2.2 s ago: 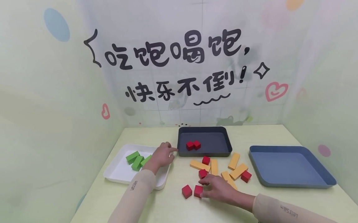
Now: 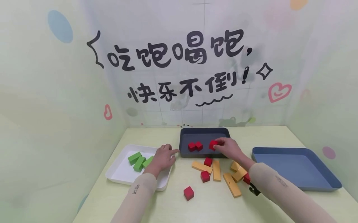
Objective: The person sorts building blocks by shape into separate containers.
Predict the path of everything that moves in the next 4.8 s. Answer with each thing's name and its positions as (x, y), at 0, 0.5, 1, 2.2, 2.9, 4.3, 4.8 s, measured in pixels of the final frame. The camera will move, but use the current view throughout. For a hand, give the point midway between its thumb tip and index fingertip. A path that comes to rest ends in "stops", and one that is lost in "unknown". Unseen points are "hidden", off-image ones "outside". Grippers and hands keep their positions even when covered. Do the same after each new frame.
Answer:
red cube block: (213, 145) (215, 141) (210, 141) (206, 143) stops
right hand: (209, 144) (211, 140) (205, 140) (205, 142) (190, 174) (184, 192) (184, 191)

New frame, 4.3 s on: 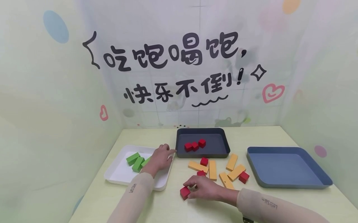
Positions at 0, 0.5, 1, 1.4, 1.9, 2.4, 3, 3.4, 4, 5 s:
red cube block: (185, 193) (185, 192) (185, 194) (184, 187) (194, 158) (211, 138) (212, 136) (209, 143) stops
right hand: (180, 191) (180, 190) (180, 192) (180, 186) (190, 157) (207, 138) (209, 137) (207, 138) (208, 138) (200, 151)

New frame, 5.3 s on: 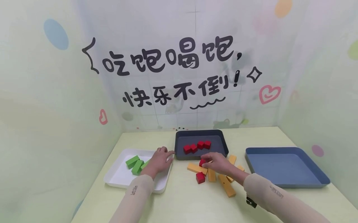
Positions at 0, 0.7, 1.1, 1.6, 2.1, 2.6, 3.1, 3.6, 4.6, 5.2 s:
red cube block: (200, 178) (200, 178) (199, 180) (198, 182) (195, 179) (195, 172) (197, 160) (205, 149) (216, 137) (215, 145)
right hand: (196, 162) (195, 175) (194, 179) (193, 182) (189, 179) (190, 171) (193, 159) (201, 149) (212, 138) (209, 141)

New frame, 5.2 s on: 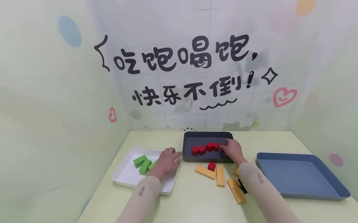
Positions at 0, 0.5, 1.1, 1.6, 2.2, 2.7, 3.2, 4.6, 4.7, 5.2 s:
red cube block: (211, 167) (211, 167) (211, 167) (211, 167) (211, 167) (212, 166) (212, 166) (218, 146) (217, 146) (211, 147)
right hand: (218, 143) (222, 141) (217, 145) (215, 155) (209, 163) (208, 165) (207, 165) (213, 147) (211, 146) (207, 147)

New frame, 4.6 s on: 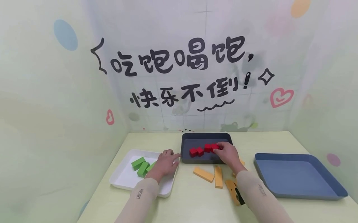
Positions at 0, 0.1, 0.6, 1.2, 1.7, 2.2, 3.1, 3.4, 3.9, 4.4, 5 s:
red cube block: (216, 147) (215, 147) (209, 148) (207, 152) stops
right hand: (210, 148) (209, 148) (205, 148) (202, 146) (210, 142) (221, 142) (238, 167) (243, 176) (245, 182) (244, 185) (244, 187)

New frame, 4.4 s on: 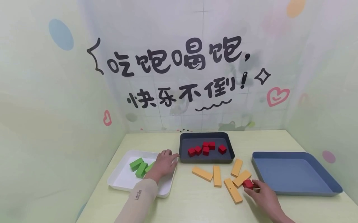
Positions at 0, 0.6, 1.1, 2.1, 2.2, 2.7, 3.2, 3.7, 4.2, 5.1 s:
red cube block: (248, 184) (247, 186) (242, 176) (218, 150) (217, 149) (215, 148) (212, 148) stops
right hand: (242, 184) (242, 185) (238, 176) (214, 149) (213, 149) (211, 149) (209, 148) (209, 145) (216, 142) (258, 146)

